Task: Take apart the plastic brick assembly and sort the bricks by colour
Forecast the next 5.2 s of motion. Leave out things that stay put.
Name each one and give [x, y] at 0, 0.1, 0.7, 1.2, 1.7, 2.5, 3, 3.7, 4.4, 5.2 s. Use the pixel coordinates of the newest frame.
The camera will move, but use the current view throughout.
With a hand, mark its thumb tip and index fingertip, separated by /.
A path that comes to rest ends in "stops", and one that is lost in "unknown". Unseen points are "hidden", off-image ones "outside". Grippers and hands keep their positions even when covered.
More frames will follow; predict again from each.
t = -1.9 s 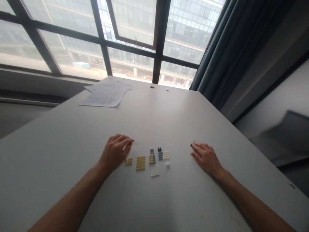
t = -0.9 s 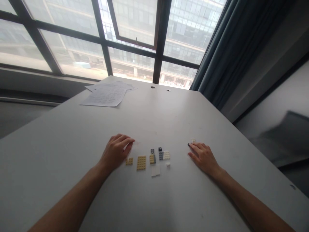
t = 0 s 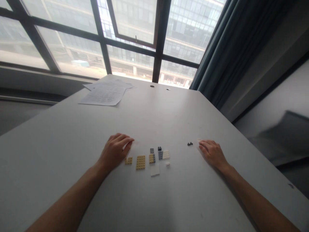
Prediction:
grey and cream plate: [164, 155] [164, 155] [164, 155] [164, 155] [161, 153] [201, 146] [203, 147] stops
square black brick: [159, 148] [159, 148] [159, 148] [159, 148] [159, 148] [159, 148] [159, 148] [160, 148] [191, 137] [193, 139]
right hand: [201, 146]/[198, 144] [199, 148]/[196, 144] [192, 151]/[189, 144] [190, 151]/[188, 144] [154, 175]/[156, 159] [201, 156]/[199, 148] [206, 154]/[204, 148] [161, 159]/[160, 149] [192, 142]/[191, 136] [154, 164]/[152, 150]

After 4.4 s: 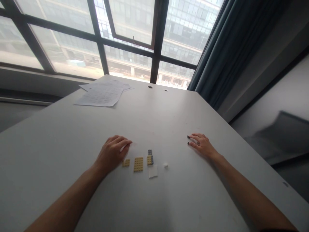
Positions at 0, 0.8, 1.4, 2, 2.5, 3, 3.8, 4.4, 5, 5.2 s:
small grey plate: [150, 152] [150, 152] [180, 151] [192, 147] stops
tan and grey plate: [150, 160] [150, 160] [150, 160] [150, 160] [150, 160] [149, 159] [187, 148] stops
small white brick: [166, 166] [166, 166] [166, 166] [166, 166] [166, 166] [166, 166] [166, 166] [166, 166] [188, 160] [202, 157]
left hand: [128, 145]/[132, 144] [128, 145]/[132, 144] [129, 145]/[131, 144] [129, 145]/[131, 144] [129, 145]/[132, 144] [128, 145]/[131, 144] [128, 145]/[131, 144] [144, 167]/[149, 157] [172, 206]/[177, 171] [192, 198]/[190, 168]
right hand: [190, 142]/[189, 137] [151, 165]/[150, 151] [183, 163]/[180, 151] [197, 157]/[193, 148] [192, 157]/[190, 147] [145, 181]/[147, 162] [187, 157]/[185, 149] [170, 183]/[166, 166] [192, 171]/[188, 162] [204, 164]/[201, 157]

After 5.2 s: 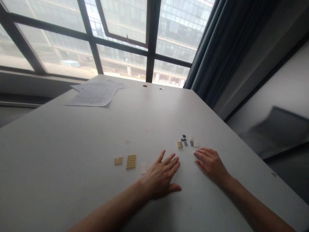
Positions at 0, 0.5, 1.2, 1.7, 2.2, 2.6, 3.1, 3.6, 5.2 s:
white plate: [144, 169] [188, 159] stops
large tan plate: [131, 162] [131, 162] [131, 162] [131, 162] [131, 162] [131, 162] [143, 159] [177, 155] [178, 155]
small tan notched plate: [119, 161] [119, 161] [119, 161] [119, 161] [119, 161] [120, 161] [131, 155] [172, 146] [173, 146]
left hand: [183, 192]/[183, 164] [166, 182]/[170, 164] [186, 184]/[188, 161] [188, 184]/[187, 165] [155, 181]/[160, 158] [113, 195]/[121, 164] [129, 184]/[134, 157] [175, 168]/[174, 147] unknown
right hand: [197, 160]/[194, 153] [202, 157]/[200, 151] [200, 162]/[196, 155] [195, 169]/[189, 163] [192, 170]/[187, 162] [133, 198]/[136, 170] [136, 187]/[140, 165] [174, 173]/[174, 158] [212, 167]/[190, 138]

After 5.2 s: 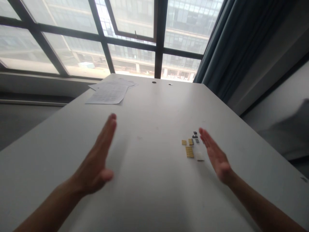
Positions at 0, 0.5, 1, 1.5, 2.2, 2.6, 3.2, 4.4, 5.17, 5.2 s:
grey and cream plate: [207, 141] [207, 141] [204, 140] [181, 144] [144, 151] [132, 147] [114, 141] hidden [102, 138] [102, 138]
square black brick: [195, 133] [195, 133] [195, 133] [171, 138] [136, 147] [123, 149] [107, 141] hidden [102, 133] [102, 133]
tan and grey plate: [191, 142] [191, 142] [191, 142] [167, 149] [133, 160] hidden hidden hidden hidden hidden
white plate: [199, 156] [199, 156] [199, 156] hidden hidden hidden [122, 144] hidden [118, 138] [118, 138]
large tan plate: [190, 152] [190, 152] [190, 152] [168, 146] [146, 161] [131, 161] [116, 153] [107, 151] [106, 146] [106, 146]
right hand: [228, 167]/[203, 135] [176, 216]/[159, 172] [202, 173]/[201, 143] [180, 167]/[170, 141] [181, 181]/[175, 147] [128, 176]/[123, 143] [118, 159]/[124, 134] [105, 145]/[111, 131] [207, 132]/[194, 120] [208, 135]/[195, 121]

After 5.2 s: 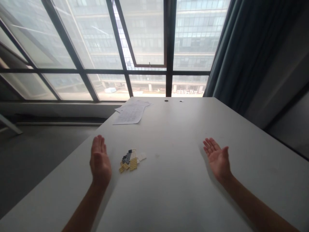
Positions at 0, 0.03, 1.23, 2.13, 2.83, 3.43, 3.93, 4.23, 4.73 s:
grey and cream plate: [130, 156] [130, 156] hidden [173, 154] [173, 153] [172, 151] stops
square black brick: [130, 151] [130, 151] hidden [172, 148] stops
large tan plate: [133, 164] [133, 164] hidden [173, 162] [171, 161] [172, 162] [172, 156] stops
left hand: [94, 152]/[94, 138] [104, 158]/[103, 139] [141, 157]/[137, 148] [165, 165]/[165, 149] [163, 162]/[165, 155] [161, 159]/[163, 155] [161, 160]/[162, 157] [161, 159]/[162, 155] [162, 159]/[165, 151]
right hand: [227, 150]/[211, 137] [229, 154]/[212, 138] [196, 195]/[191, 181] [172, 171]/[177, 149] [175, 164]/[177, 148] [174, 166]/[173, 152] [172, 170]/[170, 158] [174, 169]/[171, 158] [176, 167]/[173, 159]

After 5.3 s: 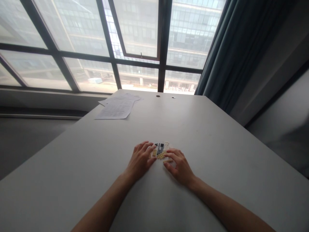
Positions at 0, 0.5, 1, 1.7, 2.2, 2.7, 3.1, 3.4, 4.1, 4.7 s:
large tan plate: [162, 155] [162, 155] [162, 155] [162, 155] [162, 155] [164, 155] [166, 158] [167, 156] [168, 163] [168, 161]
left hand: [154, 156]/[156, 148] [159, 157]/[160, 150] [165, 164]/[167, 158] [154, 171]/[155, 164] [154, 157]/[156, 150] [159, 157]/[160, 155] [158, 155]/[160, 153] [163, 159]/[163, 159] [169, 170]/[167, 157] [169, 169]/[167, 158]
right hand: [165, 163]/[164, 156] [166, 161]/[164, 154] [164, 165]/[165, 155] [170, 161]/[167, 157] [169, 161]/[167, 156] [170, 160]/[168, 156] [170, 158]/[168, 152] [171, 154]/[171, 154] [169, 159]/[166, 155] [167, 166]/[168, 155]

